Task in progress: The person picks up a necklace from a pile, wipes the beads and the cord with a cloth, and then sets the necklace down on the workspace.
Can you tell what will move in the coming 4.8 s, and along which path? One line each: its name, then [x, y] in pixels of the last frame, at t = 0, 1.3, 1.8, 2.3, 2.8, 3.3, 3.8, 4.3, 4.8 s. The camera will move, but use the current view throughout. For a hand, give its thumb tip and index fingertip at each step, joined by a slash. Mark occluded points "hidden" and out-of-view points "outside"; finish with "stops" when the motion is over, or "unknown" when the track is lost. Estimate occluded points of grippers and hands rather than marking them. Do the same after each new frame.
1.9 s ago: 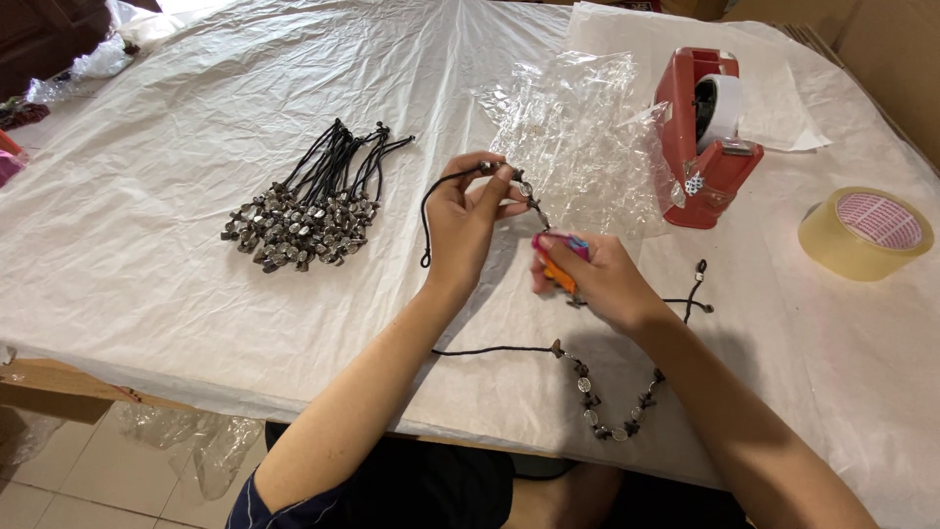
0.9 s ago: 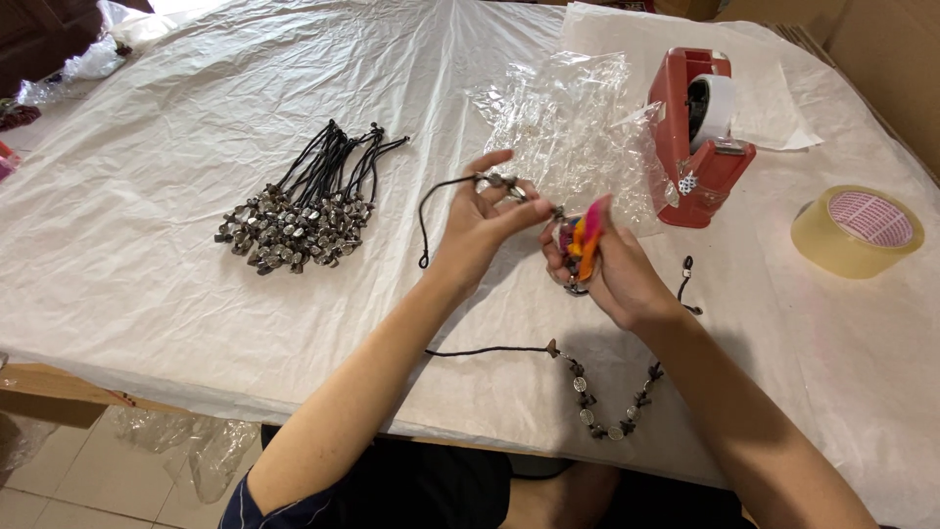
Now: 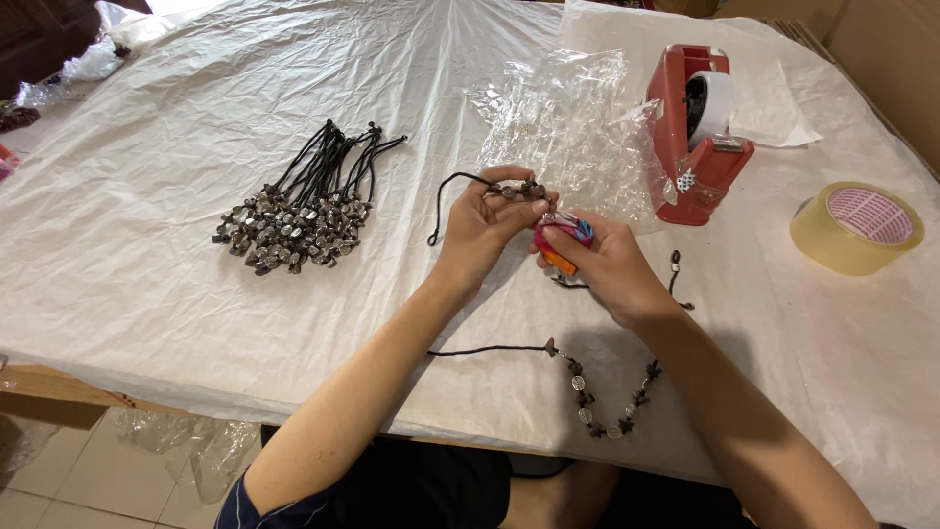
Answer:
black cord necklace with metal beads: [535, 193] [531, 193] [536, 197] [524, 199] [522, 202] [518, 189] [532, 192] [506, 176] [523, 186]
pink and orange cloth: [561, 242] [593, 218] [611, 203] [597, 207] [560, 240] [577, 234] [574, 235] [532, 245] [530, 254]
left hand: [553, 209]/[535, 170] [533, 193]/[528, 165] [529, 197]/[537, 175] [546, 212]/[530, 180] [554, 225]/[532, 183] [521, 205]/[524, 164] [531, 216]/[540, 169] [510, 196]/[508, 153] [536, 208]/[532, 162]
right hand: [542, 223]/[548, 236] [592, 196]/[602, 189] [629, 178]/[633, 176] [626, 181]/[609, 181] [543, 237]/[548, 205] [566, 224]/[557, 209] [554, 238]/[558, 210] [554, 229]/[535, 219] [521, 258]/[532, 220]

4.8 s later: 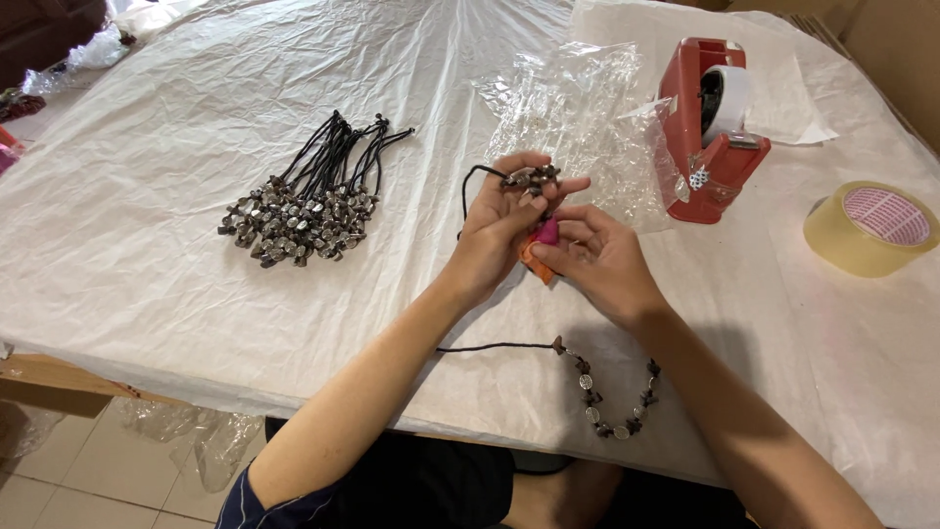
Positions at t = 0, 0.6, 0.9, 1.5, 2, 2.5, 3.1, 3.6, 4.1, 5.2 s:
black cord necklace with metal beads: [536, 179] [543, 179] [546, 188] [553, 196] [545, 191] [536, 183] [524, 174] [526, 169] [518, 169] [536, 200]
pink and orange cloth: [540, 248] [578, 225] [579, 228] [581, 243] [575, 242] [564, 225] [561, 220] [589, 212] [554, 220] [596, 215]
left hand: [548, 202]/[546, 155] [549, 194]/[541, 156] [568, 214]/[551, 167] [572, 217]/[559, 179] [561, 200]/[542, 172] [550, 188]/[527, 164] [536, 177]/[511, 156] [539, 175]/[513, 150] [530, 171]/[507, 147] [570, 217]/[563, 182]
right hand: [532, 253]/[543, 214] [564, 214]/[554, 227] [568, 215]/[564, 218] [579, 205]/[568, 232] [571, 207]/[560, 232] [553, 223]/[552, 226] [548, 215]/[552, 228] [606, 185]/[575, 209] [570, 201]/[550, 237] [602, 192]/[581, 217]

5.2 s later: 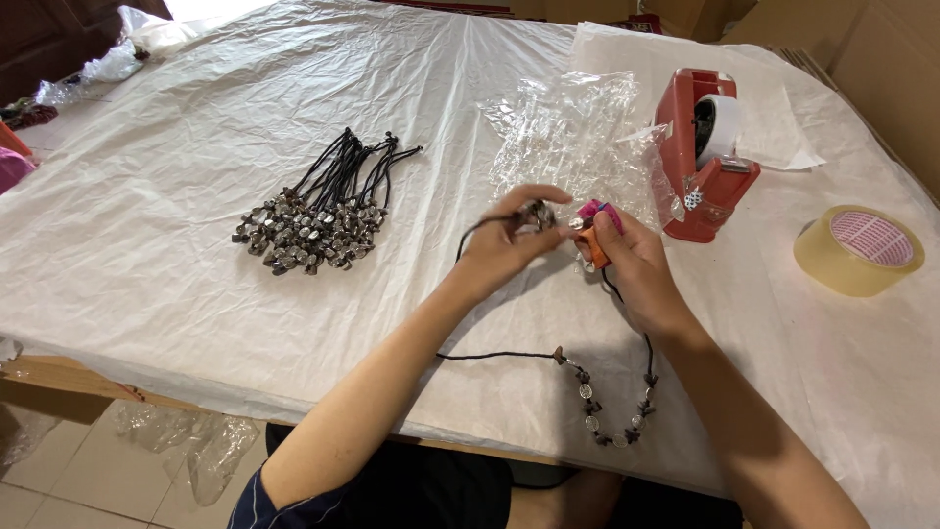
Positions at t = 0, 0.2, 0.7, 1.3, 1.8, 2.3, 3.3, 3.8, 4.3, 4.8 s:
black cord necklace with metal beads: [539, 217] [541, 227] [544, 227] [546, 227] [549, 222] [534, 233] [544, 233] [544, 238] [524, 222] [444, 167]
pink and orange cloth: [596, 232] [595, 230] [591, 216] [585, 229] [604, 207] [569, 254] [583, 240] [593, 228] [587, 238] [611, 220]
left hand: [572, 234]/[565, 201] [575, 237]/[572, 218] [569, 230]/[566, 218] [563, 230]/[562, 217] [566, 228]/[563, 215] [558, 235]/[561, 221] [569, 239]/[574, 210] [571, 242]/[572, 218] [548, 214]/[546, 206] [458, 149]/[460, 147]
right hand: [602, 211]/[581, 234] [600, 209]/[582, 234] [599, 218]/[585, 189] [570, 228]/[579, 248] [612, 200]/[588, 220] [558, 237]/[553, 206] [582, 213]/[572, 246] [586, 208]/[584, 242] [563, 232]/[568, 213] [584, 214]/[590, 196]

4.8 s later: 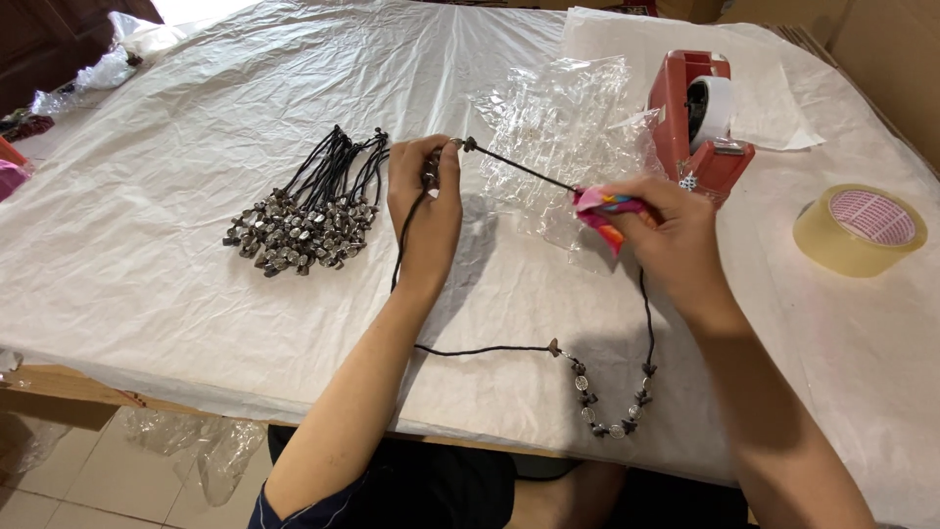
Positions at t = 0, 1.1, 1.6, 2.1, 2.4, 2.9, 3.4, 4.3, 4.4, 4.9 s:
black cord necklace with metal beads: [435, 165] [425, 164] [418, 166] [431, 169] [433, 172] [452, 179] [536, 215] [654, 287] [655, 285] [575, 248]
pink and orange cloth: [607, 213] [628, 196] [669, 179] [762, 181] [737, 193] [763, 215] stops
left hand: [447, 145]/[450, 143] [436, 147]/[439, 143] [432, 149]/[438, 144] [445, 151]/[453, 151] [449, 151]/[455, 150] [478, 156]/[477, 151] [400, 141]/[450, 147] [483, 278]/[486, 258] [471, 267]/[475, 259] [419, 137]/[412, 121]
right hand: [580, 207]/[586, 189] [621, 178]/[611, 194] [667, 153]/[644, 173] [814, 154]/[832, 137] [702, 160]/[694, 157] [525, 267]/[530, 261] [777, 150]/[776, 141] [805, 140]/[815, 129] [799, 137]/[825, 117] [888, 132]/[881, 123]

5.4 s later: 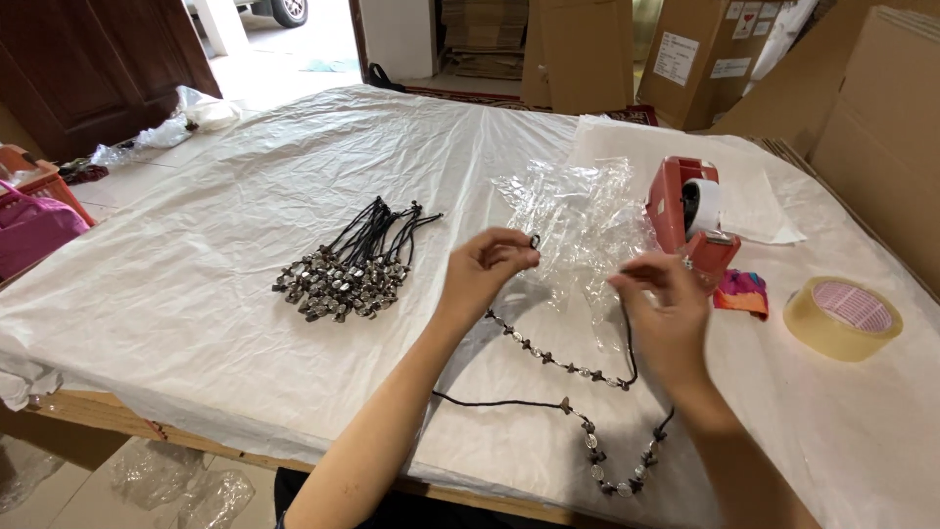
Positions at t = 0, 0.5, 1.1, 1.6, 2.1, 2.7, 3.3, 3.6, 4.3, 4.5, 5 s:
left hand: [542, 260]/[529, 234] [569, 287]/[564, 267] [574, 295]/[569, 275] [574, 298]/[568, 279] [571, 290]/[570, 280] [561, 289]/[568, 290] [558, 288]/[566, 293] [560, 288]/[563, 281] [571, 296]/[571, 279] [571, 291]/[574, 279] [566, 290]/[574, 279]
right hand: [611, 274]/[632, 256] [582, 288]/[590, 275] [579, 287]/[585, 278] [575, 293]/[584, 283] [575, 296]/[585, 282] [563, 305]/[567, 286] [569, 299]/[573, 286] [575, 302]/[590, 283] [584, 290]/[606, 277] [583, 289]/[596, 278] [576, 292]/[576, 282]

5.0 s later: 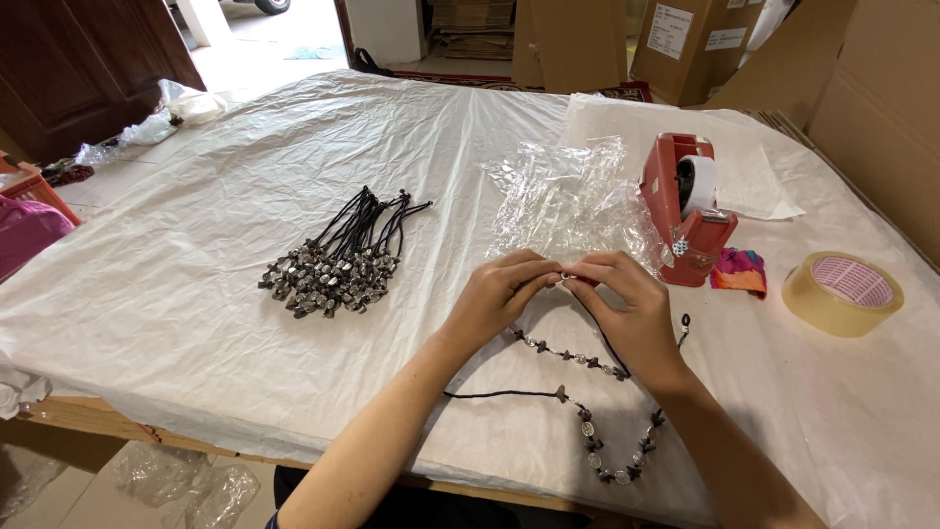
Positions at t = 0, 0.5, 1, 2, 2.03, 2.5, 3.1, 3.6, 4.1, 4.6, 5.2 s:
black cord necklace with metal beads: [566, 354] [565, 355] [565, 354] [507, 326] [506, 326] [504, 286] [534, 268] [488, 301] [367, 185] [336, 258] hidden
left hand: [555, 278]/[564, 266] [561, 279]/[570, 270] [561, 286]/[568, 271] [411, 196]/[428, 196] [400, 194]/[416, 192] [365, 199]/[372, 195] [418, 210]/[423, 205] [397, 204]/[397, 195] [367, 103]/[379, 97] [339, 166]/[337, 153] [373, 167]/[367, 152]
right hand: [565, 279]/[564, 269] [571, 278]/[576, 271] [568, 281]/[572, 272] [520, 335]/[519, 327] [520, 337]/[519, 325] [540, 310]/[529, 279] [574, 273]/[563, 265] [522, 324]/[511, 314] [523, 319]/[507, 303] [525, 324]/[513, 319] [530, 326]/[517, 318]

